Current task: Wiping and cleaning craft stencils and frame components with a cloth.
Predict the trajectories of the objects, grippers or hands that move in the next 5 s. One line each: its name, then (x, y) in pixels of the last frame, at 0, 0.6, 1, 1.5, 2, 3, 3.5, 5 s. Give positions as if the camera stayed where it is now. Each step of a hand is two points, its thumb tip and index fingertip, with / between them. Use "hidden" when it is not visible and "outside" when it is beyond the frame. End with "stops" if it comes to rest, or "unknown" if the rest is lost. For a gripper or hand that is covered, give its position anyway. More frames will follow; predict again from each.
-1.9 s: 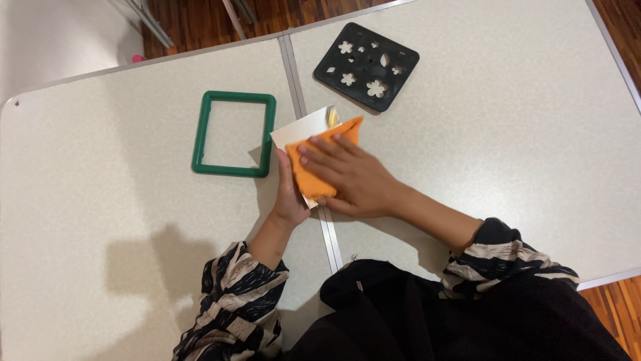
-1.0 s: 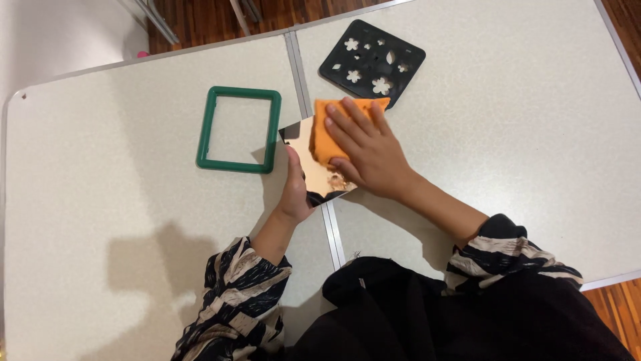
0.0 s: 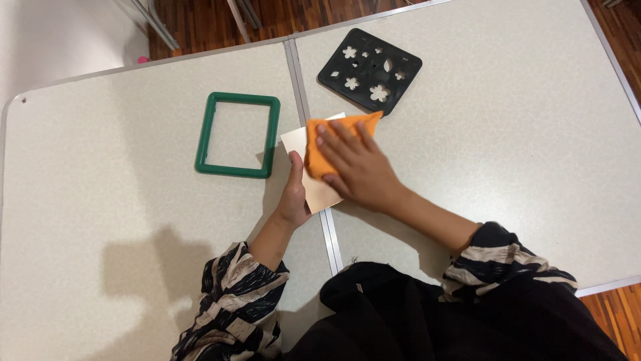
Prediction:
rectangular mirror plate: (320, 162) (323, 166) (326, 157) (358, 180) (331, 110) (335, 92) (340, 93) (365, 98)
orange cloth: (335, 142) (345, 130) (323, 159) (353, 127) (399, 78) (374, 118) (376, 117) (407, 98)
green plastic frame: (237, 134) (237, 134) (237, 134) (237, 134) (237, 134) (237, 134) (237, 134) (300, 100)
black flower stencil plate: (370, 70) (370, 70) (370, 70) (370, 70) (370, 70) (397, 68) (400, 71) (423, 74)
left hand: (291, 152)/(327, 142) (290, 152)/(332, 143) (283, 155)/(328, 144) (330, 169)/(334, 155) (297, 95)/(295, 95) (307, 76)/(293, 79) (313, 74)/(291, 79) (317, 112)/(310, 90)
right hand: (323, 178)/(319, 138) (331, 159)/(334, 119) (312, 199)/(306, 156) (347, 131)/(360, 128) (404, 62)/(398, 79) (372, 116)/(378, 111) (373, 118)/(382, 118) (412, 108)/(431, 83)

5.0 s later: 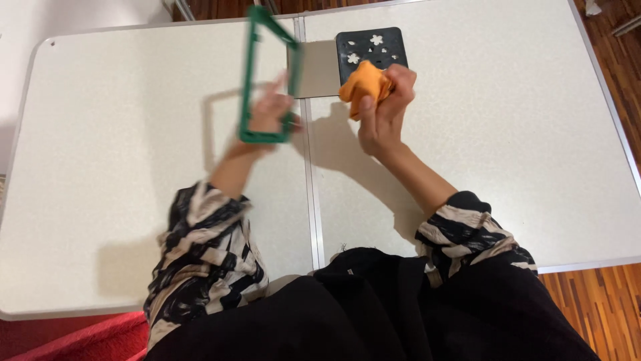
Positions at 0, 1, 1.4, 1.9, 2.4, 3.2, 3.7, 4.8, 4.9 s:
orange cloth: (365, 86) (353, 88) (363, 98) (365, 95) (367, 100) (347, 98) (351, 97) (349, 104) (355, 98)
green plastic frame: (269, 78) (337, 128) (340, 136) (331, 126) (325, 132) (328, 134) (321, 129) (308, 119) (304, 115)
left hand: (288, 94)/(286, 73) (361, 143)/(370, 125) (367, 152)/(376, 133) (276, 109)/(365, 110) (286, 139)/(353, 106) (290, 139)/(360, 114) (288, 146)/(349, 98) (261, 122)/(348, 114) (250, 107)/(339, 100)
right hand: (368, 97)/(388, 74) (351, 88)/(355, 63) (359, 93)/(356, 84) (365, 96)/(354, 67) (363, 101)/(350, 78) (345, 101)/(344, 89) (343, 98)/(351, 83) (345, 107)/(348, 89) (348, 97)/(354, 80)

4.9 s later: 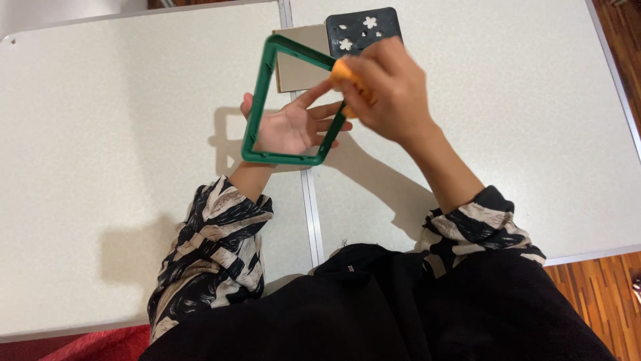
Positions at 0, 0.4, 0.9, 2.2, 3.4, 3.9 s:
orange cloth: (349, 82) (328, 100) (322, 124) (335, 98) (316, 117) (312, 136)
green plastic frame: (295, 102) (317, 105) (328, 112) (340, 114) (332, 114) (319, 101)
left hand: (239, 96)/(332, 85) (271, 89)/(343, 91) (280, 96)/(357, 90) (293, 95)/(350, 98) (288, 84)/(348, 92) (268, 89)/(337, 73)
right hand: (342, 81)/(347, 63) (313, 116)/(307, 96) (300, 152)/(290, 138) (320, 115)/(308, 102) (298, 136)/(289, 125) (298, 166)/(277, 150)

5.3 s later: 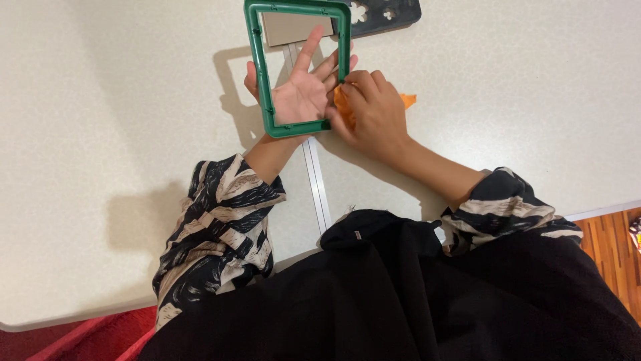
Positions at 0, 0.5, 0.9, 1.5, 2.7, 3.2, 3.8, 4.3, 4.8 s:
orange cloth: (351, 102) (366, 75) (371, 77) (367, 82) (369, 88) (366, 93) (371, 86) (373, 89) (372, 91)
green plastic frame: (299, 66) (309, 80) (321, 86) (321, 87) (320, 87) (318, 89) (331, 94) (330, 86) (328, 87)
left hand: (241, 68)/(321, 28) (250, 79)/(326, 39) (266, 85)/(330, 44) (267, 81)/(324, 46) (266, 76)/(327, 51) (262, 77)/(324, 52) (281, 91)/(343, 70) (273, 80)/(341, 76) (270, 79)/(336, 76)
right hand: (334, 111)/(341, 89) (355, 65)/(372, 28) (366, 74)/(366, 47) (361, 87)/(366, 54) (360, 93)/(371, 54) (363, 91)/(369, 55) (371, 76)/(371, 64) (367, 85)/(371, 59) (366, 85)/(369, 62)

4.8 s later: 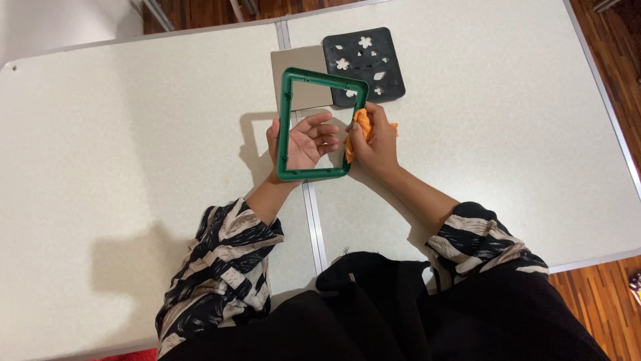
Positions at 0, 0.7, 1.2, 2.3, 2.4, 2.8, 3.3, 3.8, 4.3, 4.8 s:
orange cloth: (361, 130) (359, 127) (359, 127) (370, 126) (374, 122) (398, 103) (467, 73) (439, 97) (428, 86) (429, 76)
green plastic frame: (322, 125) (317, 120) (319, 119) (328, 127) (331, 125) (349, 113) (350, 107) (372, 163) (366, 144) (351, 131)
left hand: (270, 118)/(329, 117) (265, 113)/(324, 110) (270, 110)/(326, 112) (282, 119)/(324, 113) (285, 118)/(323, 112) (331, 150)/(349, 132) (335, 149)/(344, 142) (352, 189)/(369, 176) (341, 171)/(350, 166) (336, 160)/(346, 157)
right hand: (355, 124)/(358, 105) (356, 116)/(356, 101) (354, 121)/(359, 100) (364, 117)/(367, 110) (370, 111)/(372, 111) (392, 87)/(394, 88) (460, 82)/(506, 53) (383, 131)/(387, 128) (392, 88)/(396, 88) (371, 95)/(380, 68)

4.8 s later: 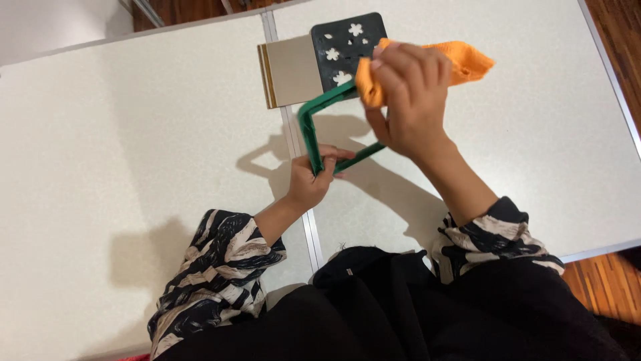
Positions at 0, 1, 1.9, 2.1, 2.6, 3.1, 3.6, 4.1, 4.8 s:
orange cloth: (426, 68) (450, 74) (398, 114) (395, 113) (421, 112) (422, 119) (437, 121) (414, 129) (417, 133)
green plastic frame: (349, 125) (358, 135) (330, 107) (326, 107) (328, 110) (329, 119) (351, 133) (268, 75) (198, 82)
left hand: (334, 156)/(344, 153) (335, 162)/(345, 159) (289, 115)/(287, 105) (286, 113)/(284, 102) (288, 115)/(287, 103) (292, 121)/(292, 112) (298, 131)/(311, 117) (218, 89)/(225, 85) (166, 98)/(161, 97)
right hand: (366, 90)/(375, 62) (375, 103)/(372, 92) (394, 89)/(380, 74) (393, 96)/(376, 67) (389, 91)/(380, 76) (389, 96)/(384, 89) (392, 93)/(384, 78) (387, 81)/(380, 64) (387, 92)/(383, 69)

